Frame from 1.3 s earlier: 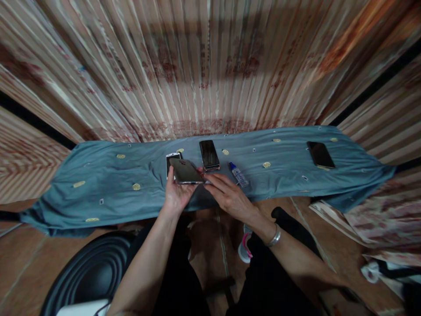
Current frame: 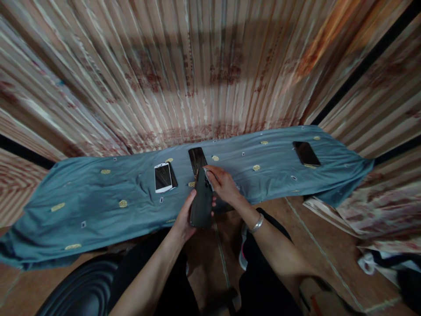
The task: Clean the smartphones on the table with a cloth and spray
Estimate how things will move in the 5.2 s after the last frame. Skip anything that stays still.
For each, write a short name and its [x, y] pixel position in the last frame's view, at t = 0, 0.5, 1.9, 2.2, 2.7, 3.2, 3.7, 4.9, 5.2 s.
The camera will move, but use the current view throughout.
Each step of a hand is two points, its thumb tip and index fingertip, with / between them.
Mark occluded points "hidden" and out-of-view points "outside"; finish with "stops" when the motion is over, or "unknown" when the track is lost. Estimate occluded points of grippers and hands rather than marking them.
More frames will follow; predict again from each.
dark teal smartphone: [202, 198] [199, 192] [191, 182] [189, 184] [187, 181] [193, 178] stops
translucent gray phone case: [202, 198] [199, 192] [191, 182] [189, 184] [186, 181] [192, 178] hidden hidden hidden
small light gray cloth: [207, 174] [210, 178] [199, 181] [196, 183] [192, 182] [202, 184] [210, 182] [214, 183] [215, 184]
left hand: [195, 192]/[209, 190] [191, 188]/[205, 185] [183, 181]/[195, 178] [183, 181]/[194, 178] [185, 180]/[190, 178] [197, 183]/[192, 176] [201, 189]/[189, 174] [198, 190]/[185, 172] [197, 191]/[184, 173]
right hand: [207, 173]/[200, 169] [208, 169]/[205, 171] [197, 177]/[195, 174] [194, 181]/[191, 177] [194, 187]/[185, 179] [200, 175]/[194, 172] [206, 168]/[203, 175] [208, 172]/[203, 174] [208, 173]/[202, 172]

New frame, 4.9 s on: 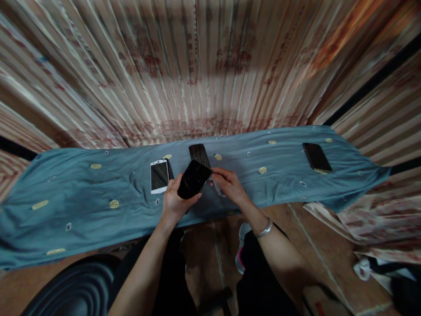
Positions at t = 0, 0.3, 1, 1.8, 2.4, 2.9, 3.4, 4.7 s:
dark teal smartphone: [194, 180] [194, 180] [195, 182] [195, 183] [199, 189] [196, 193] [183, 184] [182, 183]
small light gray cloth: [218, 188] [218, 189] [217, 189] [218, 191] [220, 191] [217, 191] [207, 204] [208, 212]
left hand: [199, 193]/[185, 173] [198, 194]/[183, 173] [198, 196]/[183, 173] [201, 197]/[187, 177] [196, 190]/[195, 181] [185, 185]/[191, 189] [171, 180]/[179, 183] [169, 179]/[175, 184]
right hand: [212, 175]/[206, 176] [212, 175]/[204, 173] [213, 179]/[208, 182] [212, 178]/[208, 179] [212, 179]/[212, 185] [210, 180]/[209, 183] [197, 197]/[195, 198] [193, 204]/[191, 206]

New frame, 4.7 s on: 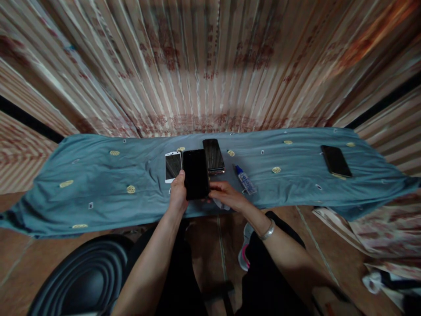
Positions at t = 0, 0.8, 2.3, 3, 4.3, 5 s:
dark teal smartphone: [196, 174] [193, 176] [194, 175] [193, 174] [197, 183] [202, 180]
small light gray cloth: [221, 204] [217, 206] [217, 205] [212, 209] [221, 204] [226, 203]
right hand: [206, 195]/[204, 197] [205, 197]/[199, 199] [204, 197]/[201, 200] [201, 199]/[197, 203] [208, 192]/[204, 192] [209, 188]/[212, 187]

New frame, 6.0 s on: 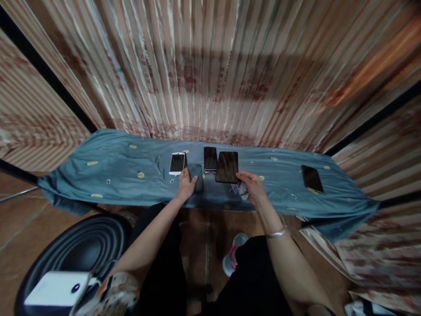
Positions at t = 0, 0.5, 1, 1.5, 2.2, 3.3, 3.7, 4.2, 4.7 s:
dark teal smartphone: [228, 168] [218, 166] [204, 171] [202, 176] [206, 184] [190, 179] [188, 181] [189, 191] [187, 188]
translucent gray phone case: [195, 176] [190, 169] stops
small light gray cloth: [243, 190] [234, 190] [224, 184] [215, 179] [211, 163] [176, 199] [175, 188] [189, 168] [197, 173]
left hand: [196, 176]/[188, 168] [204, 175]/[202, 168] [211, 173]/[209, 173] [195, 168]/[208, 173] [201, 176]/[213, 183] [181, 176]/[197, 181] [180, 181]/[191, 182] [183, 184]/[196, 183] [179, 182]/[194, 184]
right hand: [235, 174]/[237, 177] [225, 173]/[227, 179] [208, 185]/[206, 183] [215, 172]/[210, 166] [214, 166]/[209, 161] [183, 206]/[172, 196] [181, 196]/[173, 188] [194, 173]/[187, 166] [200, 175]/[195, 168]

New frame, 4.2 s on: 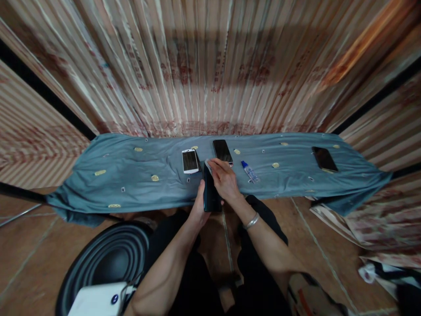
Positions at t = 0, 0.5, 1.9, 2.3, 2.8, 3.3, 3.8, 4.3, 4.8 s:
dark teal smartphone: [210, 188] [209, 185] [204, 175] [201, 175] [202, 177] [219, 189] [223, 189] [221, 187] [216, 183]
small light gray cloth: [208, 164] [216, 168] [201, 190] [201, 195] [207, 191] [219, 170] [227, 168] [233, 177] [230, 185]
left hand: [204, 182]/[216, 179] [199, 180]/[215, 180] [191, 177]/[210, 181] [188, 175]/[207, 175] [191, 174]/[210, 175] [214, 181]/[221, 179] [218, 180]/[227, 187] [213, 182]/[228, 186] [207, 179]/[223, 181]
right hand: [214, 169]/[206, 162] [220, 170]/[212, 163] [207, 200]/[197, 193] [210, 203]/[199, 196] [216, 199]/[205, 190] [225, 179]/[216, 169] [231, 171]/[224, 162] [232, 168]/[227, 171] [228, 173]/[225, 179]

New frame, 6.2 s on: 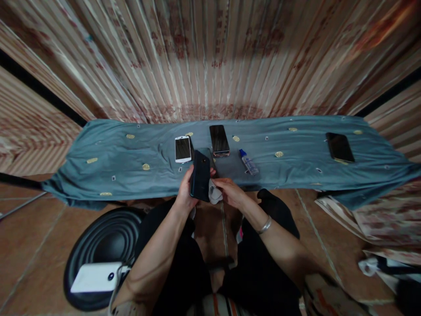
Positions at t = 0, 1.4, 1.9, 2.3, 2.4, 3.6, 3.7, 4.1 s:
dark teal smartphone: [201, 176] [196, 172] [203, 180] [208, 186] [209, 186] [216, 188] stops
small light gray cloth: [214, 192] [200, 189] [201, 183] [209, 173] [214, 169] [228, 166] [226, 165] [221, 162]
left hand: [193, 165]/[208, 164] [192, 164]/[200, 168] unknown
right hand: [209, 181]/[210, 185] [207, 196]/[196, 185] [210, 190]/[197, 178] [216, 180]/[207, 168] [219, 176]/[211, 164] [231, 164]/[226, 159] [229, 165]/[223, 161] [227, 171]/[217, 161]

